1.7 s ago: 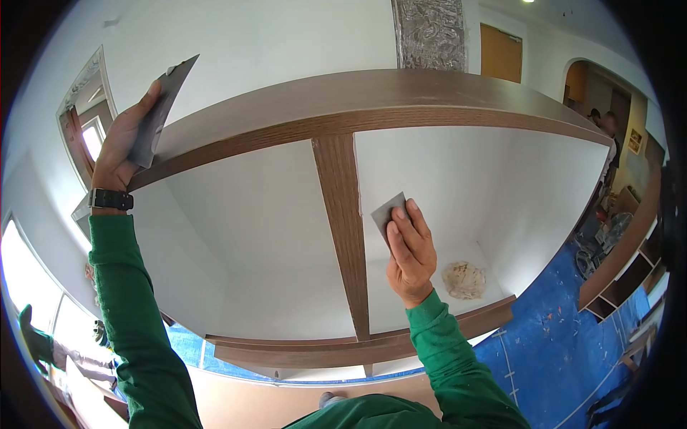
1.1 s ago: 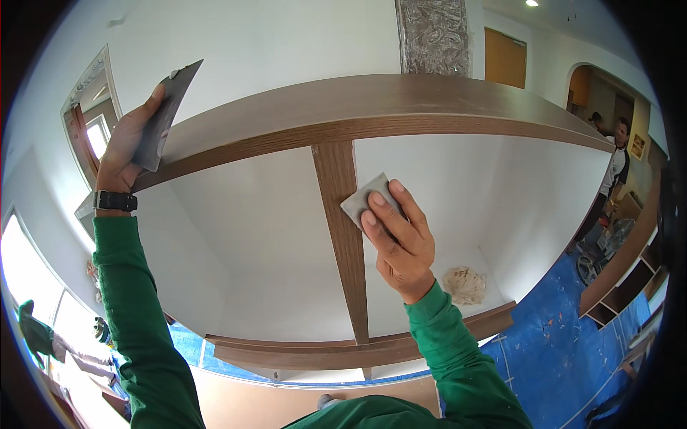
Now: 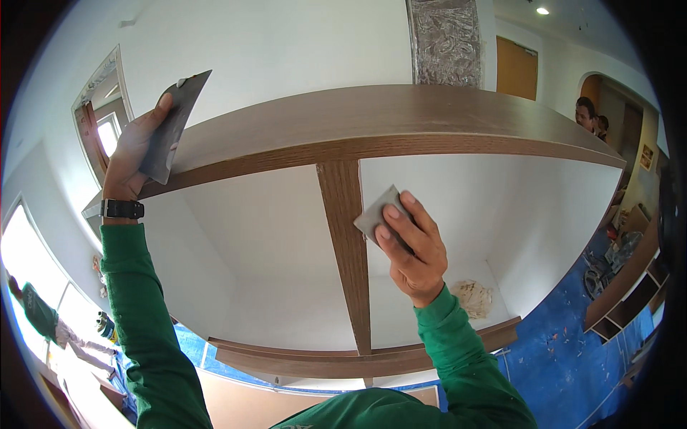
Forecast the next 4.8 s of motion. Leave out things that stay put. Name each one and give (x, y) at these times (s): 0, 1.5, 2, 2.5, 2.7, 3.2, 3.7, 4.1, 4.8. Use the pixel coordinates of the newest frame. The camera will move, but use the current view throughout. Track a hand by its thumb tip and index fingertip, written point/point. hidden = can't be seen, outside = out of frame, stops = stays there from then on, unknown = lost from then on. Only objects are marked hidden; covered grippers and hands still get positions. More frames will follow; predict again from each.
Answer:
small gray putty scraper: (383, 217) (391, 269) (369, 238) (367, 199) (366, 197) (417, 231) (374, 267) (367, 235) (362, 201)
right hand: (382, 233)/(376, 227) (397, 277)/(410, 266) (379, 241)/(393, 244) (378, 202)/(395, 211) (378, 201)/(395, 212) (428, 239)/(437, 232) (382, 273)/(389, 267) (379, 238)/(385, 233) (382, 200)/(378, 197)

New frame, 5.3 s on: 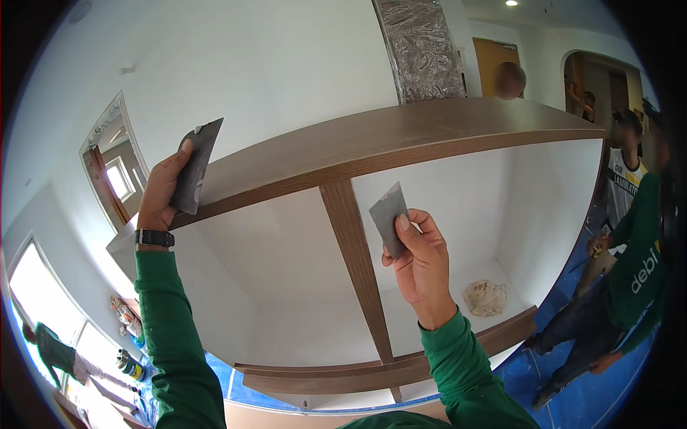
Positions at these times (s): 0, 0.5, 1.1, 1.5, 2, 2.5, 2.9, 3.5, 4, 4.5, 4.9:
small gray putty scraper: (391, 219) (385, 186) (385, 188) (377, 182) (375, 182) (406, 209) (398, 207) (358, 196) (357, 199) (398, 251) (389, 258)
left hand: (188, 139)/(197, 159) (188, 140)/(201, 159) (186, 140)/(198, 159) (186, 140)/(198, 159) (186, 140)/(197, 161) (185, 137)/(194, 156) (185, 138)/(190, 160) (182, 143)/(188, 162) (183, 142)/(189, 161) (182, 135)/(180, 164) (189, 131)/(189, 156)
right hand: (408, 220)/(405, 219) (403, 195)/(405, 190) (404, 194)/(405, 188) (395, 193)/(391, 187) (393, 192)/(395, 186) (418, 215)/(422, 203) (405, 213)/(408, 199) (366, 180)/(361, 167) (364, 181)/(357, 161) (412, 247)/(408, 239) (400, 279)/(391, 270)

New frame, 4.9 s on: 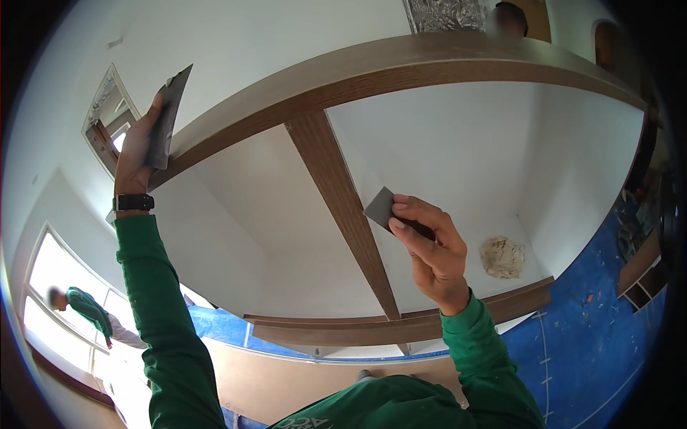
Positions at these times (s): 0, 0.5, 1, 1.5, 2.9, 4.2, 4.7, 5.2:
small gray putty scraper: (389, 211) (383, 203) (390, 201) (389, 197) (399, 207) (387, 233) (406, 211) (398, 190)
right hand: (402, 238)/(389, 228) (391, 228)/(379, 219) (398, 223)/(386, 216) (391, 221)/(381, 213) (399, 229)/(391, 219) (393, 245)/(407, 239) (414, 224)/(427, 219) (411, 202)/(420, 196)

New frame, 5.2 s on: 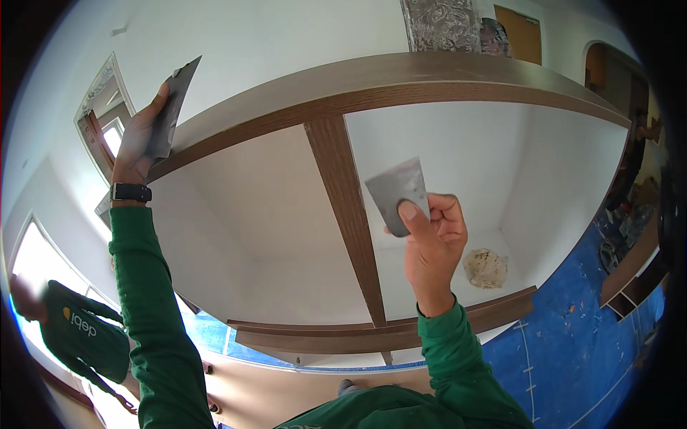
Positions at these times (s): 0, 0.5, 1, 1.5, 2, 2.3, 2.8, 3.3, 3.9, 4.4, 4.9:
large dark metal scraper plate: (172, 106) (173, 106) (162, 104) (331, 291) (325, 313) (333, 309) (290, 292) (114, 176) (254, 257) (361, 366) (379, 420)
small gray putty scraper: (399, 195) (378, 206) (423, 241) (402, 304) (384, 316) (394, 320) (397, 329) (433, 327) (446, 272) (402, 228) (397, 197)
left hand: (167, 76)/(167, 107) (168, 76)/(168, 107) (144, 85)/(159, 91) (309, 291)/(314, 278) (319, 317)/(308, 299) (331, 312)/(318, 289) (287, 300)/(262, 272) (106, 135)/(87, 104) (212, 245)/(241, 234) (345, 371)/(358, 366) (369, 425)/(379, 420)
right hand: (411, 207)/(420, 202) (390, 211)/(392, 201) (435, 248)/(437, 238) (415, 316)/(410, 293) (402, 332)/(390, 319) (409, 341)/(401, 329) (414, 339)/(405, 334) (441, 331)/(444, 320) (454, 282)/(453, 266) (414, 243)/(403, 246) (408, 215)/(397, 221)

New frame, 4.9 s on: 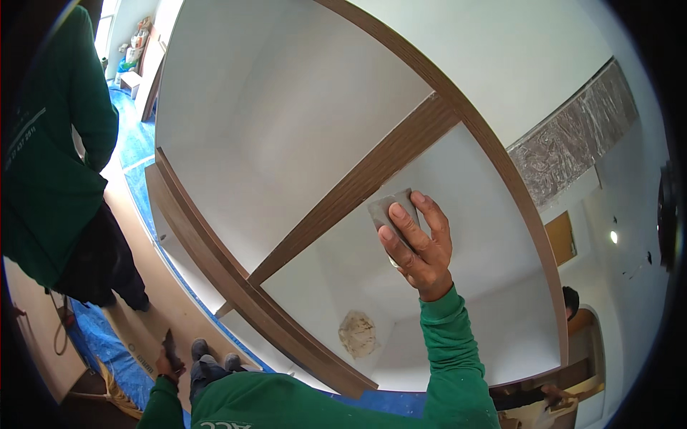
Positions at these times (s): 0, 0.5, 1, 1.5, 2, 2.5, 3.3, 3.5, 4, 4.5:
large dark metal scraper plate: (171, 350) (166, 377) (174, 386) (166, 382) (161, 379) (157, 374) (159, 376) stops
small gray putty scraper: (394, 217) (386, 205) (387, 193) (379, 200) (378, 208) (372, 223) (374, 222) (353, 223) (345, 224) (335, 233)
left hand: (160, 346)/(170, 350) (152, 377)/(164, 378) (160, 386)/(171, 386) (153, 382)/(164, 383) (149, 378)/(162, 380) (144, 372)/(156, 374) (146, 375)/(158, 377) stops
right hand: (381, 237)/(378, 230) (379, 221)/(373, 213) (384, 216)/(376, 206) (378, 219)/(370, 210) (375, 231)/(369, 223) (368, 235)/(361, 232) (369, 236)/(362, 229) (351, 238)/(344, 233) (345, 238)/(336, 234) (337, 246)/(328, 243)

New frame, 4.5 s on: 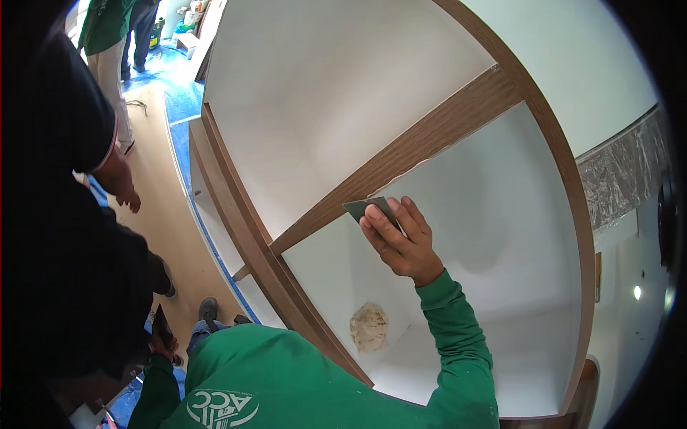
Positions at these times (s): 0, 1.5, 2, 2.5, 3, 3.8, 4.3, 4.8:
large dark metal scraper plate: (163, 326) (159, 323) (159, 329) (160, 314) (161, 313) (163, 282) (243, 227) (222, 225)
small gray putty scraper: (371, 212) (392, 214) (381, 228) (453, 216) (451, 192) (411, 222) (293, 273) (312, 258)
left hand: (150, 324)/(160, 327) (147, 318)/(160, 323) (147, 324)/(159, 329) (148, 309)/(159, 313) (148, 307)/(159, 312) (148, 276)/(158, 270) (231, 221)/(235, 209) (210, 221)/(212, 197)
right hand: (370, 227)/(361, 221) (385, 226)/(381, 218) (376, 241)/(371, 233) (460, 224)/(464, 220) (456, 188)/(458, 184) (420, 222)/(423, 217) (301, 288)/(296, 263) (333, 280)/(321, 256)

